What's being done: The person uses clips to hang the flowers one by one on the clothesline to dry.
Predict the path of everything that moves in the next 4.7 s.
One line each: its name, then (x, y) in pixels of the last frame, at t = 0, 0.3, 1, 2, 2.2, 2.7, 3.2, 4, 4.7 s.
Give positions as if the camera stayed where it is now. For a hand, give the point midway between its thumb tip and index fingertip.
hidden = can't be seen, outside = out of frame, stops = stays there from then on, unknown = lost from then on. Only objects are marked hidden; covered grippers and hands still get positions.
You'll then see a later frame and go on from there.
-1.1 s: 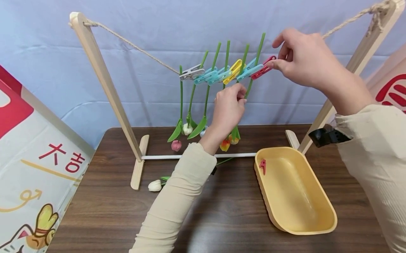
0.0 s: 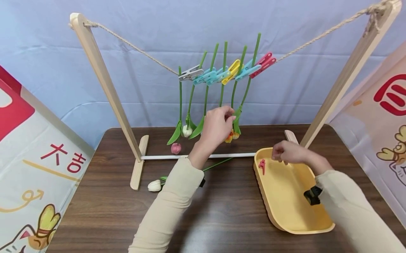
red clothespin: (262, 167) (263, 167) (269, 155) (246, 157) (245, 157) (242, 149) (258, 152) (271, 156) (271, 161)
white tulip: (192, 175) (192, 175) (192, 175) (192, 175) (192, 175) (192, 175) (192, 176) (197, 177) (236, 148)
left hand: (241, 115) (239, 123) (235, 137) (243, 157) (240, 154) (234, 152) (204, 169) (206, 174) (241, 145)
right hand: (277, 159) (273, 172) (281, 159) (258, 156) (256, 154) (256, 150) (269, 154) (282, 157) (282, 161)

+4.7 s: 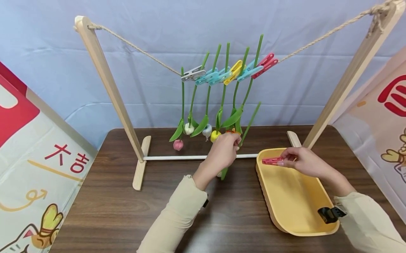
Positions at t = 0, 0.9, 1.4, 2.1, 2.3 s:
red clothespin: (273, 162) (273, 157) (277, 126) (290, 70) (292, 59)
white tulip: (238, 148) (259, 117) (259, 111) (260, 103) (259, 101)
left hand: (243, 146) (264, 120) (265, 112) (266, 104) (265, 104)
right hand: (284, 162) (285, 157) (289, 127) (309, 67) (316, 51)

